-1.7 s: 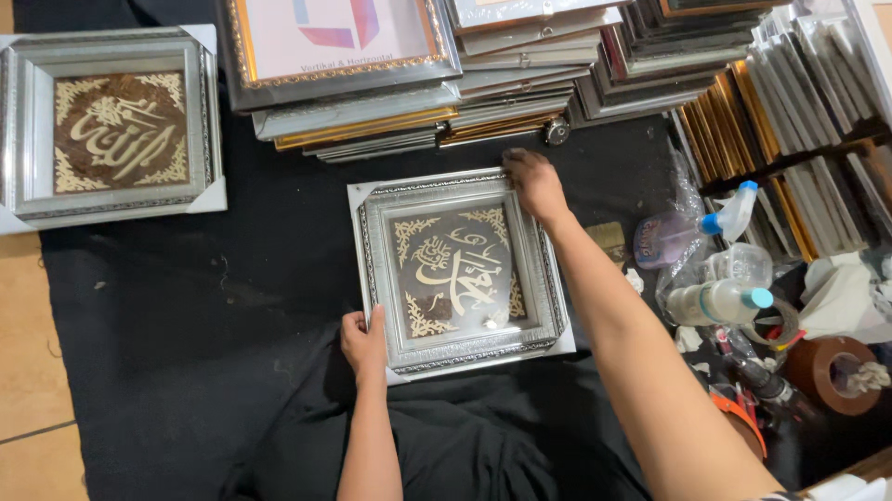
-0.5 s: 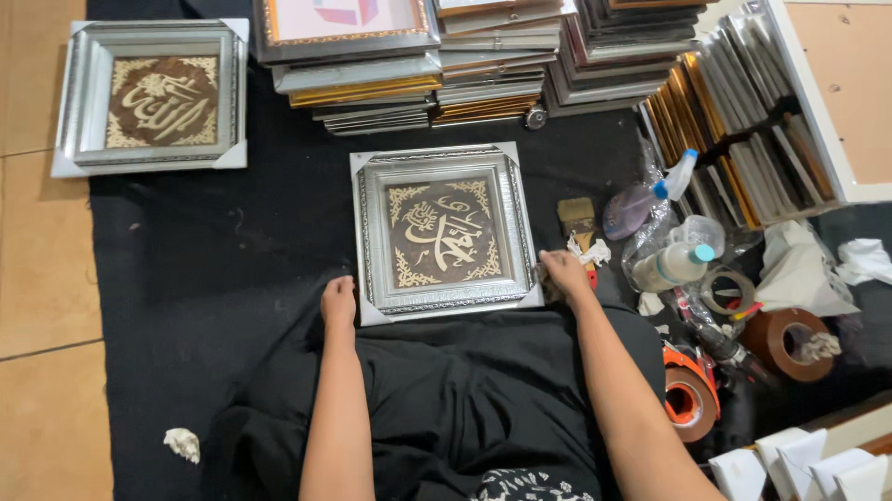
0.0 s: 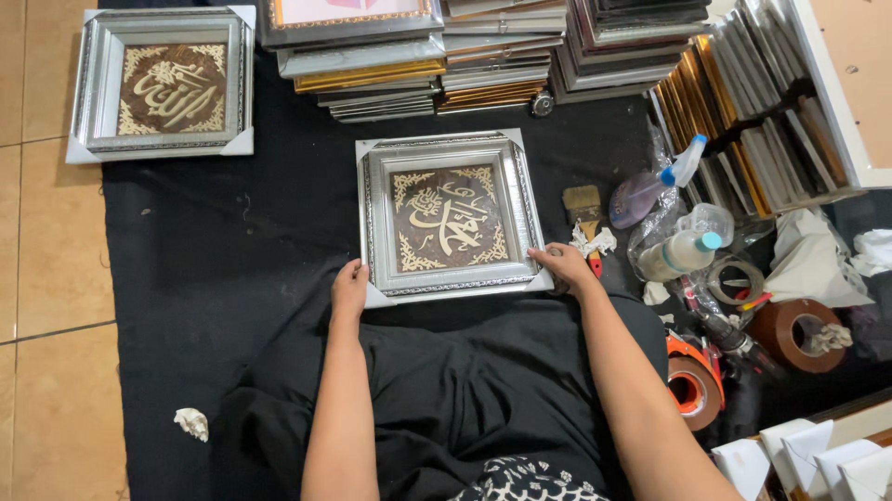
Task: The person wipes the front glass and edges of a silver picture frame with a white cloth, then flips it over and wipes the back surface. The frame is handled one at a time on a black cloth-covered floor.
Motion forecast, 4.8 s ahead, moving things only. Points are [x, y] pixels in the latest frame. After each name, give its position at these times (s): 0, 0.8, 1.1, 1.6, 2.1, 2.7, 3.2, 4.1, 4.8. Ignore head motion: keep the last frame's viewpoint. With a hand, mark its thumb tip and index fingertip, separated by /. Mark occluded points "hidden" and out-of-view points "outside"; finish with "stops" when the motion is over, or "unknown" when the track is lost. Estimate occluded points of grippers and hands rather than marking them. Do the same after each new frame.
silver calligraphy picture frame: [449, 217] [451, 227] [448, 232] [450, 234] [454, 219] [451, 178] [460, 160] [465, 153] [466, 149]
grayish wiping cloth: [560, 283] hidden hidden [562, 270] [584, 258] [564, 200] [563, 166] [374, 127] [403, 124]
left hand: [366, 264]/[362, 259] [372, 236]/[364, 240] [369, 206]/[361, 204] [388, 261]/[368, 262] [366, 247]/[363, 236] [298, 176]/[342, 171] [297, 153]/[346, 156] [356, 160]/[353, 153] [358, 163]/[351, 154]
right hand: [524, 255]/[535, 261] [526, 266]/[543, 267] [516, 212]/[534, 211] [519, 254]/[540, 261] [549, 220]/[550, 233] [585, 165]/[574, 138] [605, 122]/[573, 118] [377, 158]/[364, 138] [403, 157]/[389, 134]

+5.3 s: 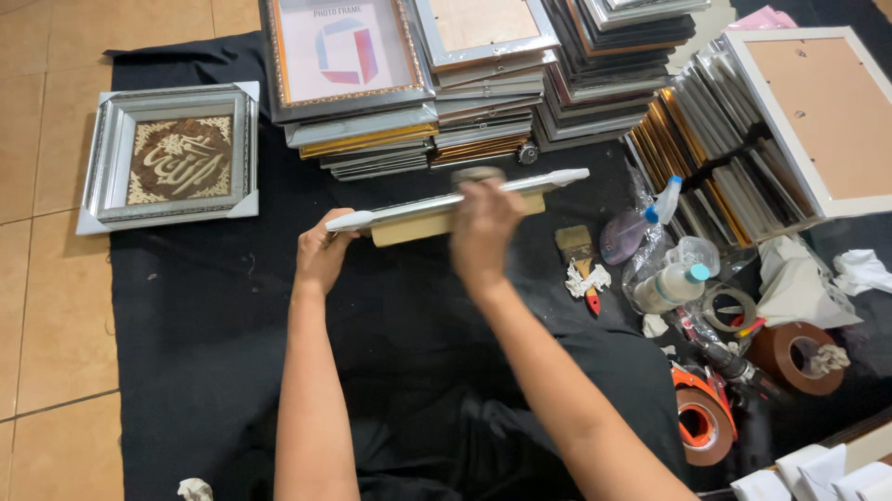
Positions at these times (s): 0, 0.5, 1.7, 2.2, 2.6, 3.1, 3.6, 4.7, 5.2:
silver calligraphy picture frame: [454, 212] [454, 217] [455, 196] [439, 195] [441, 196] [448, 197] [446, 197] [446, 190] [448, 187]
grayish wiping cloth: [477, 180] [562, 174] [395, 206] [516, 162] [529, 167] [422, 196] [356, 199] [398, 194] [416, 188]
left hand: [360, 226]/[356, 217] [360, 232]/[357, 222] [356, 213]/[354, 199] [350, 204]/[345, 197] [349, 207]/[347, 198] [349, 210]/[347, 199] [355, 208]/[355, 199] [328, 158]/[329, 174] [328, 159]/[326, 178]
right hand: [467, 199]/[463, 191] [556, 193]/[552, 180] [395, 232]/[377, 216] [512, 173]/[511, 156] [543, 172]/[529, 157] [429, 211]/[423, 197] [354, 216]/[346, 206] [403, 199]/[397, 202] [420, 205]/[413, 197]

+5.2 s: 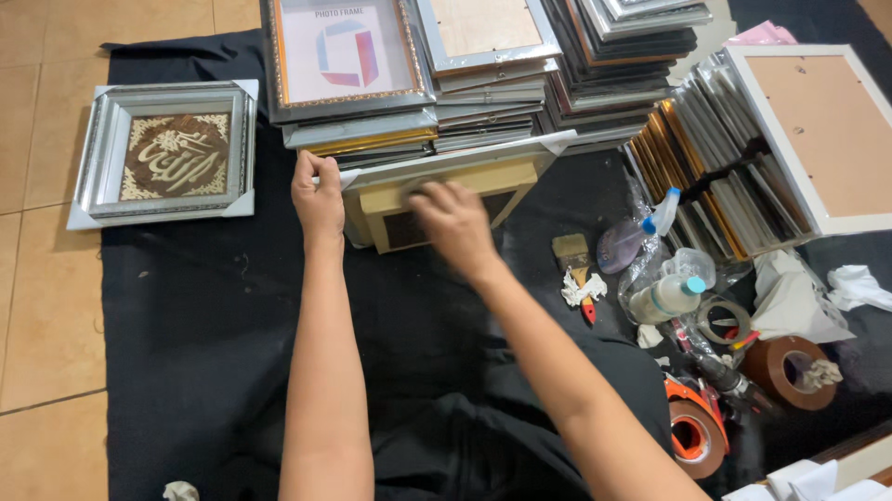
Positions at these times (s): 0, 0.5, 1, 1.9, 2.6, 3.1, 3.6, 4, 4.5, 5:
grayish wiping cloth: [417, 192] [459, 186] [540, 172] [387, 188] [357, 181] [559, 169] [540, 155] [355, 181] [453, 162] [406, 186]
left hand: [329, 160]/[326, 180] [332, 159]/[331, 178] [331, 159]/[329, 178] [312, 151]/[341, 174] [313, 146]/[331, 171] stops
right hand: [420, 209]/[413, 201] [456, 203]/[451, 191] [541, 189]/[539, 178] [387, 186]/[377, 187] [354, 188]/[345, 190] [570, 146]/[570, 144] [551, 155]/[564, 141] [356, 180]/[360, 165] [455, 168]/[448, 163] [417, 188]/[404, 183]

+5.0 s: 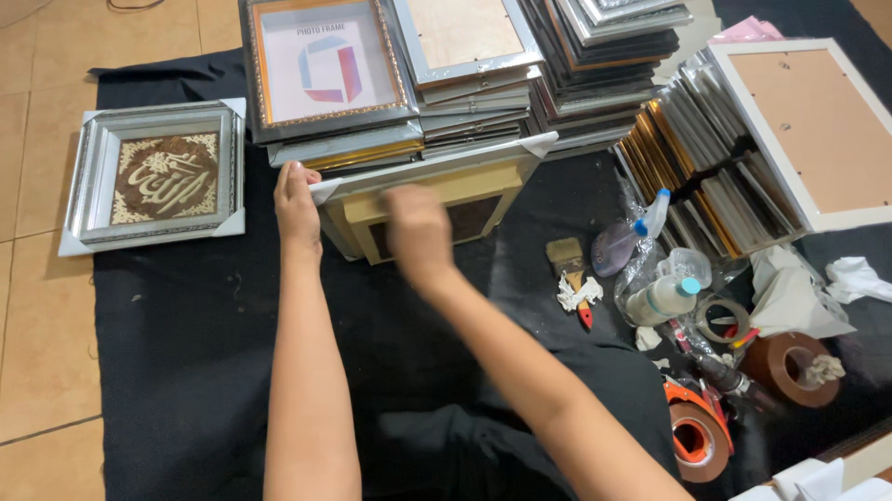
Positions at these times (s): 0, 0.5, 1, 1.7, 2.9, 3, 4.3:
grayish wiping cloth: [389, 202] [535, 177] [543, 173] [546, 143] [581, 171] [576, 173] [505, 170]
left hand: [295, 160]/[312, 185] [297, 163]/[313, 186] [301, 168]/[314, 188] [300, 168]/[314, 189] [293, 165]/[312, 187] [294, 165]/[313, 186] [316, 167]/[310, 186]
right hand: [401, 204]/[387, 199] [540, 194]/[535, 180] [554, 189]/[546, 173] [532, 164]/[536, 136] [580, 183]/[614, 158] [587, 185]/[618, 156] [505, 177]/[507, 160]

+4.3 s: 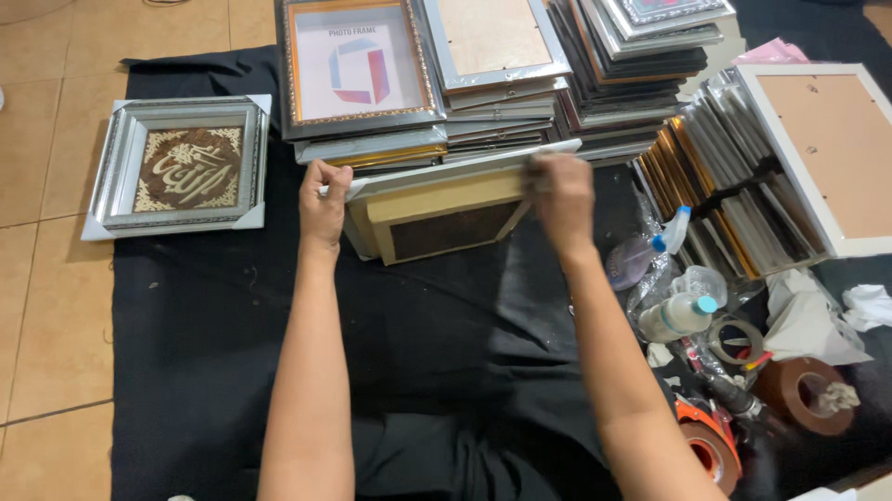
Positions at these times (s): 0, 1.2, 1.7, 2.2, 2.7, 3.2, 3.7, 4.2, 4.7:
silver calligraphy picture frame: [452, 206] [492, 210] [450, 228] [452, 226] [449, 225] [450, 230] stops
grayish wiping cloth: [534, 177] [527, 180] [436, 208] [378, 246] [372, 250] [405, 227] [469, 214] [556, 194] [554, 219]
left hand: [347, 165]/[340, 184] [391, 221]/[388, 217] [344, 241]/[354, 236] [321, 213]/[346, 192] [291, 216]/[328, 184] [292, 219]/[331, 189] [301, 211]/[346, 212] stops
right hand: [534, 184]/[538, 167] [523, 168]/[522, 158] [428, 202]/[429, 193] [375, 245]/[349, 232] [391, 261]/[368, 241] [400, 222]/[385, 206] [471, 201]/[460, 179] [559, 187]/[558, 181] [574, 196]/[584, 189]

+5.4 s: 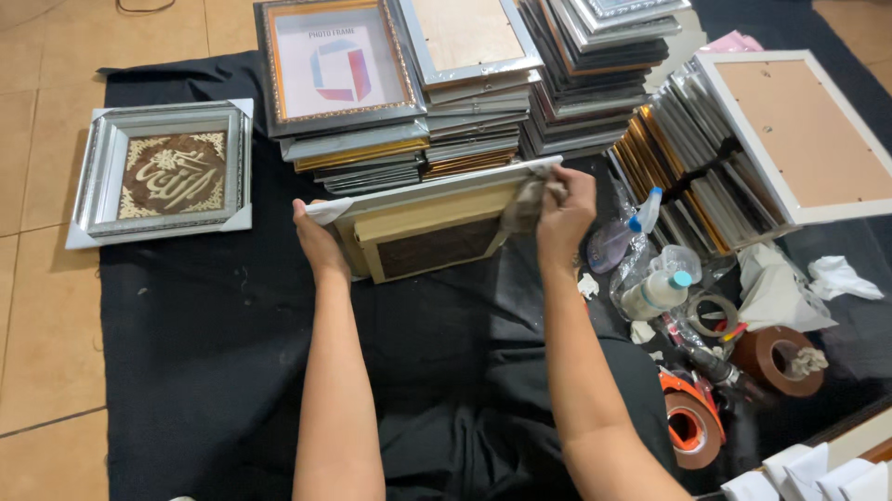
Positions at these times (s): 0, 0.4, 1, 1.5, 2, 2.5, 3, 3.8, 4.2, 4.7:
grayish wiping cloth: [527, 206] [526, 226] [354, 228] [470, 204] [345, 243] [365, 237] [474, 226] [439, 224] [464, 235] [489, 228]
left hand: [295, 200]/[327, 202] [293, 200]/[323, 204] [303, 195]/[330, 197] [295, 197]/[322, 198] [299, 185]/[323, 192] [295, 190]/[324, 192] [295, 196]/[324, 202] [297, 211]/[339, 213] stops
right hand: [548, 189]/[557, 168] [550, 190]/[557, 185] [351, 232]/[353, 214] [464, 203]/[470, 185] [350, 237]/[335, 217] [372, 226]/[360, 216] [489, 219]/[480, 203] [448, 230]/[435, 223] [473, 227]/[461, 216] [498, 227]/[500, 210]

